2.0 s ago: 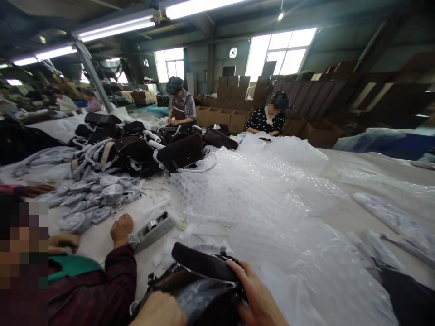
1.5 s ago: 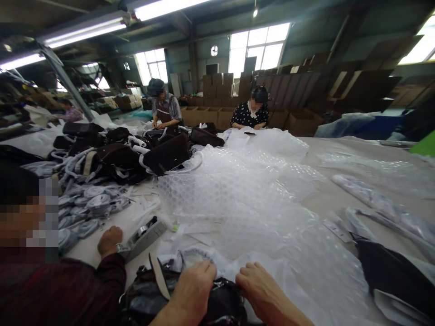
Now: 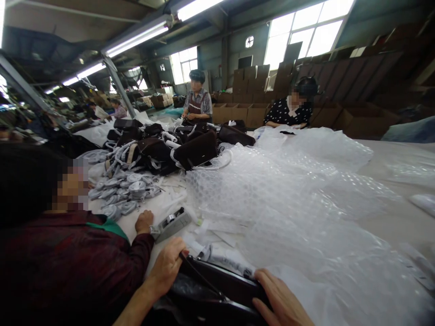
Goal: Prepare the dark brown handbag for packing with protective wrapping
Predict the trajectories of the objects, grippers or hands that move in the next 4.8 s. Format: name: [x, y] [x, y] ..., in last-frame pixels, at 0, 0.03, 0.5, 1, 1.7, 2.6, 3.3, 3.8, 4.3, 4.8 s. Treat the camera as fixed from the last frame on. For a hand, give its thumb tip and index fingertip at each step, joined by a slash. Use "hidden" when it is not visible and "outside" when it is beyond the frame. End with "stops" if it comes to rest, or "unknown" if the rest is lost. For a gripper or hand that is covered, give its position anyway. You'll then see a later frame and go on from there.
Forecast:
dark brown handbag: [216, 292] [216, 292] [196, 288] [204, 289] [206, 288] [218, 293] [225, 299] stops
left hand: [187, 247]/[185, 260] [189, 247]/[187, 260] [203, 271]/[205, 287] [174, 264]/[174, 272] [156, 287]/[161, 294] [159, 275]/[169, 268] [189, 301]/[186, 299] [199, 297]/[192, 316] [201, 274]/[214, 259] [213, 267]/[224, 266]
right hand: [252, 294]/[243, 272] [252, 294]/[243, 272] [234, 294]/[227, 273] [246, 292]/[239, 282] [228, 282]/[226, 273] [230, 292]/[231, 278] [235, 289]/[237, 286] [239, 292]/[243, 293] stops

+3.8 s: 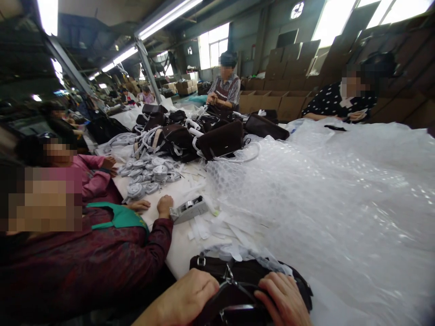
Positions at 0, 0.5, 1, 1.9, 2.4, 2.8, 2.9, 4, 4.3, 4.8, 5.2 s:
dark brown handbag: [245, 292] [242, 295] [243, 292] [233, 283] [236, 282] [236, 282] [237, 283] [236, 285] [237, 284] [236, 281] [233, 280]
coiled strap in white wrapping: hidden hidden [236, 256] [208, 219] [211, 217] [212, 233] [212, 235] [213, 235] [214, 237] [207, 235] [202, 235]
left hand: [217, 285]/[209, 301] [217, 262]/[231, 251] [229, 258]/[240, 259] [203, 236]/[213, 216] [207, 227]/[214, 210] [208, 258]/[214, 259] [209, 261]/[215, 264] [218, 260]/[217, 262] [208, 252]/[207, 260] [205, 248]/[208, 254] [201, 249]/[203, 257]
right hand: [258, 291]/[262, 293] [256, 293]/[260, 296] [256, 292]/[261, 294] [234, 272]/[232, 262] [221, 245]/[226, 259] [219, 248]/[219, 261] [217, 249]/[218, 262] [220, 252]/[223, 254] [224, 281]/[219, 263] [227, 272]/[230, 275] [231, 271]/[234, 280]

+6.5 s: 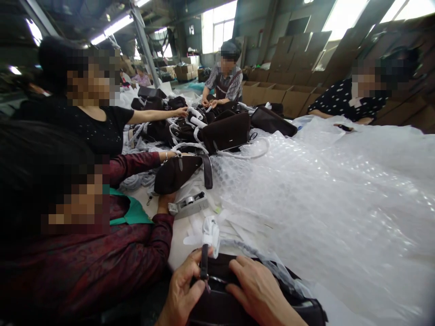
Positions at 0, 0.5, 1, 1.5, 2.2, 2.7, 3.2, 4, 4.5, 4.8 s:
dark brown handbag: [245, 295] [250, 294] [245, 294] [246, 293] [241, 290] [243, 287] [245, 289] [240, 287] [239, 285] [234, 280]
coiled strap in white wrapping: [210, 235] [220, 259] [223, 260] [217, 263] [209, 259] [243, 278] [233, 271] [224, 265] hidden hidden
left hand: [203, 277]/[203, 287] [211, 310]/[195, 311] [216, 264]/[226, 247] [209, 262]/[206, 247] [198, 250]/[195, 239] [234, 284]/[250, 272] [229, 289]/[240, 260] [213, 266]/[219, 268] [217, 259]/[222, 262] [262, 303]/[268, 292]
right hand: [236, 282]/[231, 277] [245, 283]/[229, 235] [246, 273]/[245, 258] [251, 284]/[247, 287] [252, 277]/[247, 268] [249, 254]/[246, 260] [249, 259]/[246, 263] [251, 272]/[245, 279] [274, 260]/[263, 255] [296, 286]/[286, 270]

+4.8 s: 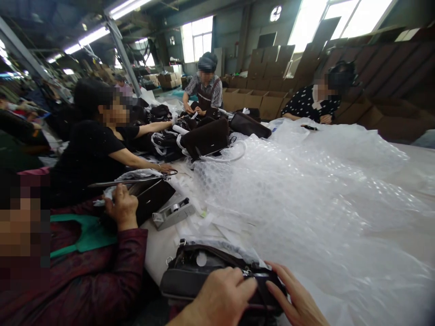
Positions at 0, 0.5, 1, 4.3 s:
dark brown handbag: [216, 284] [212, 290] [228, 287] [192, 320]
left hand: [242, 302]/[247, 290] [249, 300]/[247, 289] [165, 253]/[169, 250] [186, 248]/[195, 245]

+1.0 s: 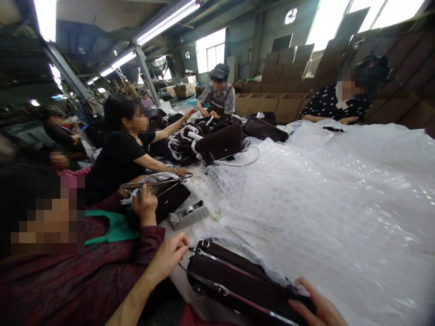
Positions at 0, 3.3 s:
dark brown handbag: [241, 286] [208, 299]
left hand: [181, 248]/[185, 245] [202, 238]/[210, 237]

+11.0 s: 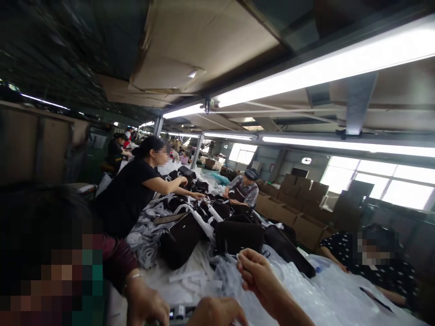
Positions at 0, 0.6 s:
white wrapping strip: [239, 294] [232, 279]
left hand: outside [227, 295]/[236, 261]
right hand: [232, 250]/[239, 261] outside

